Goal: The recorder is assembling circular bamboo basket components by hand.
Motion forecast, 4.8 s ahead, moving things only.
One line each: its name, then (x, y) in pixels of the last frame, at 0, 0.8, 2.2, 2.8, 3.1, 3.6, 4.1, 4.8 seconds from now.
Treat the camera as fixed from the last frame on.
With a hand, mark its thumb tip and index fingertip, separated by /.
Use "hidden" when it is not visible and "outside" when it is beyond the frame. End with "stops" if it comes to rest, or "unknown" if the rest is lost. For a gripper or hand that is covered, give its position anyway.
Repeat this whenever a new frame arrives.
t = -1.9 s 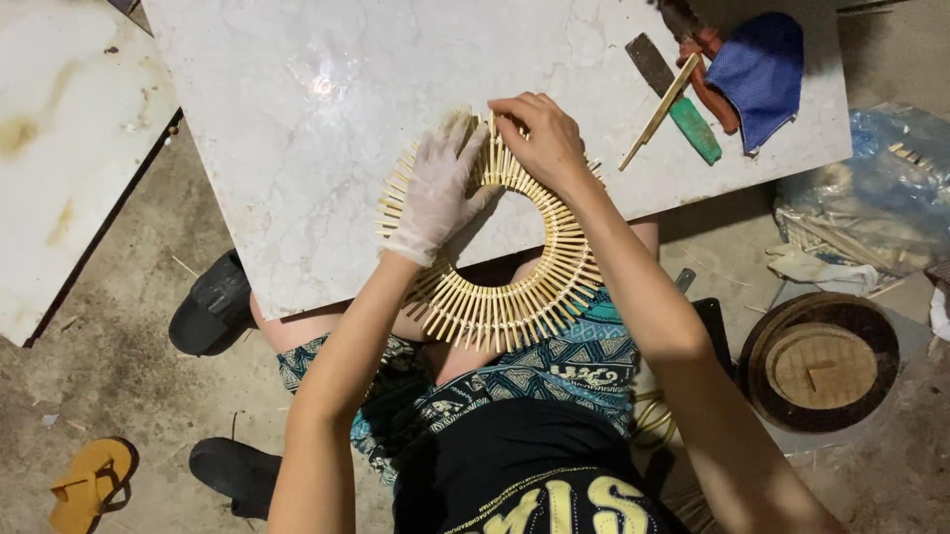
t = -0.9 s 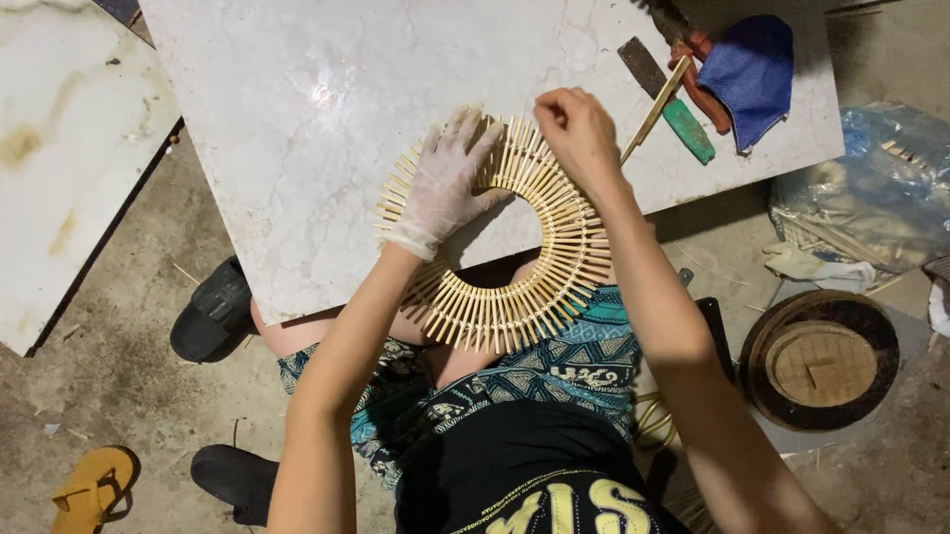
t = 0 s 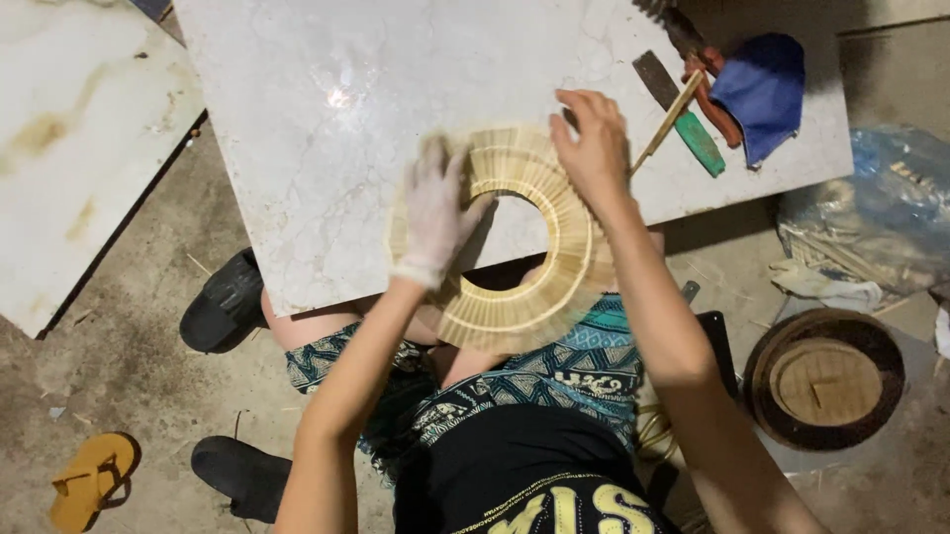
left hand: (499, 206)/(471, 144) (498, 192)/(479, 125) (495, 197)/(476, 138) (519, 199)/(509, 131) (520, 205)/(507, 132) (519, 198)/(508, 129) (491, 202)/(455, 138) (499, 199)/(482, 134)
right hand: (556, 121)/(560, 97) (489, 118)/(489, 112) (487, 129)/(486, 124) (528, 130)/(524, 121) (539, 134)/(542, 118) (545, 133)/(541, 124) (490, 121)/(488, 114) (499, 124)/(497, 120)

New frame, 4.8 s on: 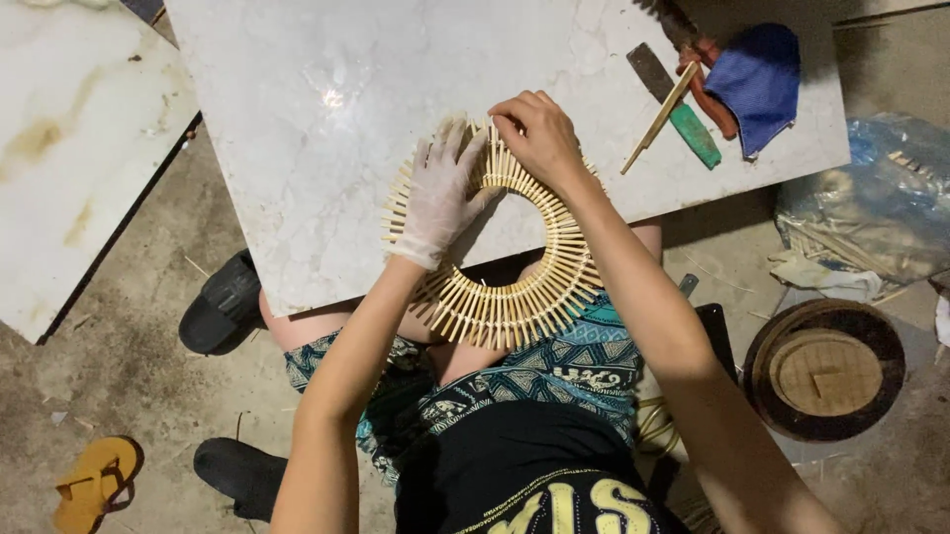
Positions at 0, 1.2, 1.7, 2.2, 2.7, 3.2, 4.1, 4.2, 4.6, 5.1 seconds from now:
bamboo spoke ring: (499, 234) (500, 229) (499, 228) (502, 220) (520, 182) (448, 176) (442, 187) (450, 195) (459, 194) (466, 196)
left hand: (497, 193)/(480, 127) (527, 200)/(536, 133) (530, 199)/(537, 130) (527, 200)/(523, 164) (482, 247)/(502, 211) (332, 198)/(308, 173) (499, 214)/(465, 129) (475, 199)/(434, 133) (423, 240)/(389, 198) (431, 243)/(401, 201)
right hand: (497, 116)/(495, 113) (563, 147)/(568, 125) (565, 146)/(577, 122) (602, 148)/(619, 122) (697, 159)/(691, 146) (541, 297)/(535, 298) (544, 261)/(535, 272) (582, 225)/(566, 226) (460, 148)/(466, 129) (430, 150)/(457, 139)

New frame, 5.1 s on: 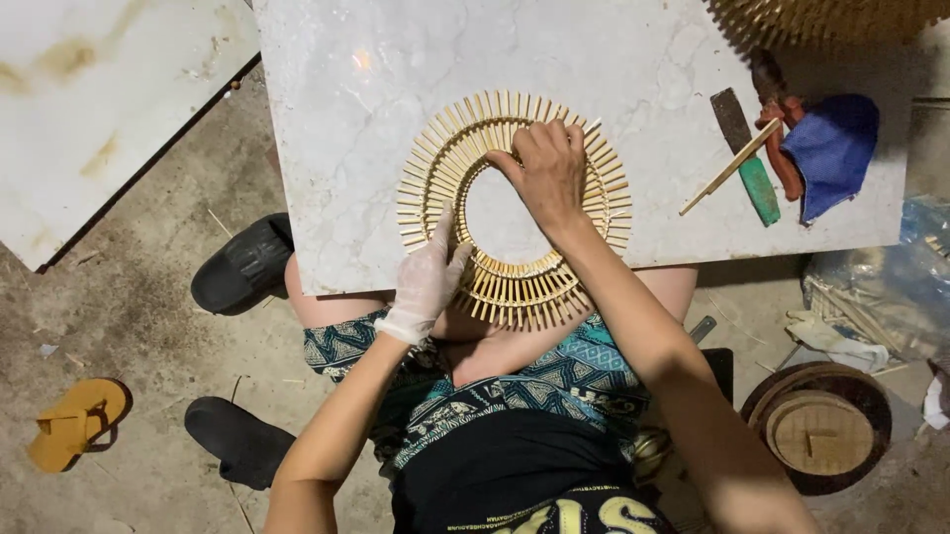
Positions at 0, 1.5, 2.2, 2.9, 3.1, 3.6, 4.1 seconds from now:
bamboo spoke ring: (514, 209) (527, 199) (525, 197) (553, 186) (533, 119) (527, 178) (523, 176)
left hand: (467, 249)/(445, 201) (471, 219)/(470, 165) (574, 240)/(525, 150) (578, 325)/(590, 248) (445, 237)/(447, 196) (382, 224)/(401, 203) (379, 216)/(407, 202)
right hand: (490, 157)/(519, 152) (529, 137)/(557, 139) (564, 310)/(558, 325) (613, 277)/(582, 277) (642, 224)/(612, 202) (664, 195)/(647, 182) (660, 198)/(641, 185)

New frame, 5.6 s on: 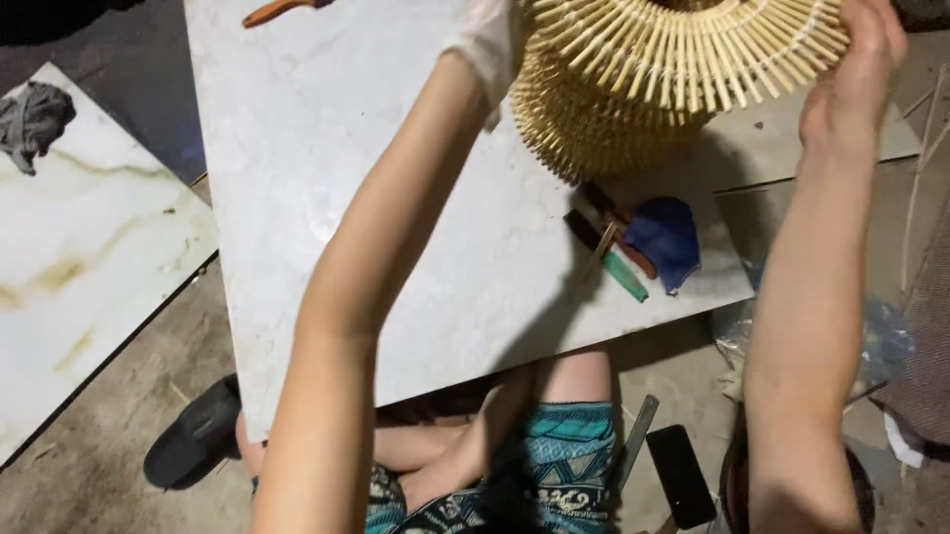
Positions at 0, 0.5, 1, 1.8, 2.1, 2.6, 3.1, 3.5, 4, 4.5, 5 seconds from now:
bamboo spoke ring: (687, 22) outside outside hidden hidden hidden hidden hidden hidden hidden hidden
right hand: (843, 7)/outside outside (695, 100)/(687, 87) (518, 243)/(526, 225) (517, 246)/(524, 229) (515, 245)/(521, 230) stops

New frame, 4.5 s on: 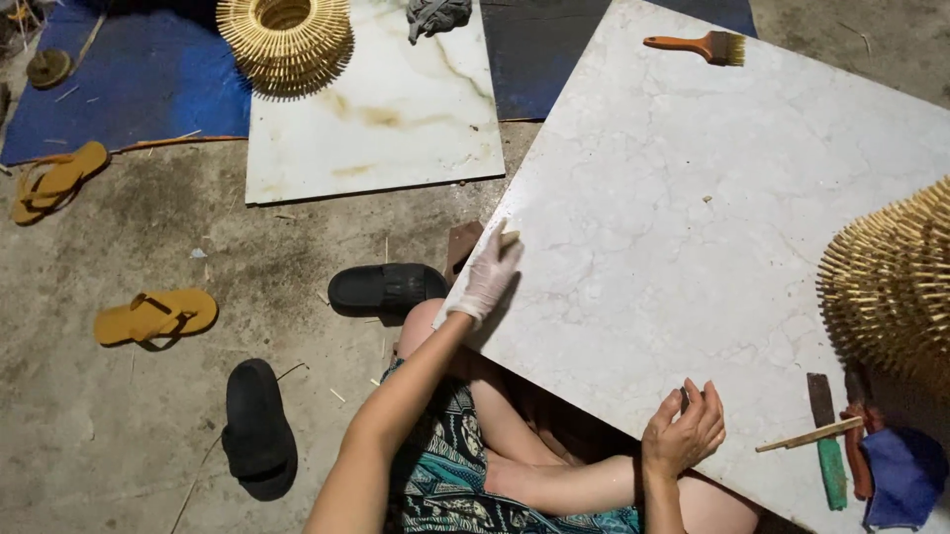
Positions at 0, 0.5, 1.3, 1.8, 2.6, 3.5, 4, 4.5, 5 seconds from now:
short stack of bamboo rings: (285, 33) (285, 33) (285, 33) (285, 33) (341, 38) (584, 53) (656, 135) stops
bamboo spoke ring: hidden hidden hidden hidden hidden hidden (620, 129) (630, 155) (582, 332)
left hand: (523, 246)/(502, 215) (392, 180)/(406, 177) (329, 169)/(348, 186) (308, 172)/(329, 185) (304, 167)/(324, 187) (464, 129)/(485, 137) (521, 104)/(500, 96) (642, 251)/(664, 181) (525, 278)/(535, 284)
right hand: (677, 392)/(690, 384) (672, 392)/(686, 383) (678, 397)/(685, 394) (678, 436)/(688, 434) (665, 463)/(678, 467) (649, 434)/(666, 427) (665, 445)/(679, 438) (664, 433)/(677, 428) (634, 464)/(618, 458)

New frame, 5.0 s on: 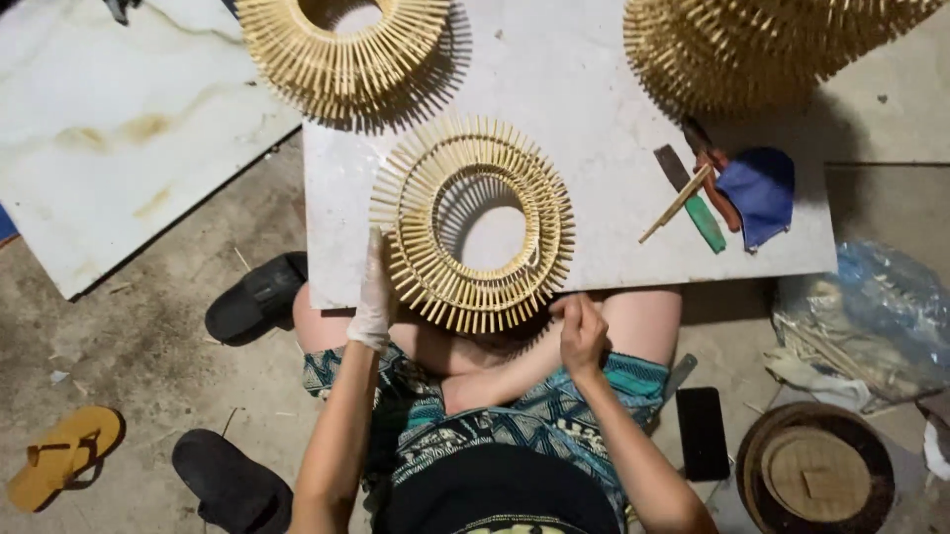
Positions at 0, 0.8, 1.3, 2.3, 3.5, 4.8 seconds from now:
bamboo spoke ring: (473, 224) (466, 240) (485, 233) (487, 229) (495, 236) (516, 214)
left hand: (375, 225)/(399, 216) (522, 272)/(510, 200) (532, 250)/(517, 184) (506, 219)/(492, 172) (521, 228)/(509, 186) (546, 260)/(536, 201)
right hand: (573, 299)/(561, 301) (538, 315)/(526, 328) (557, 333)/(549, 343) (503, 345)/(489, 357) (518, 343)/(503, 352) (572, 293)/(553, 302)

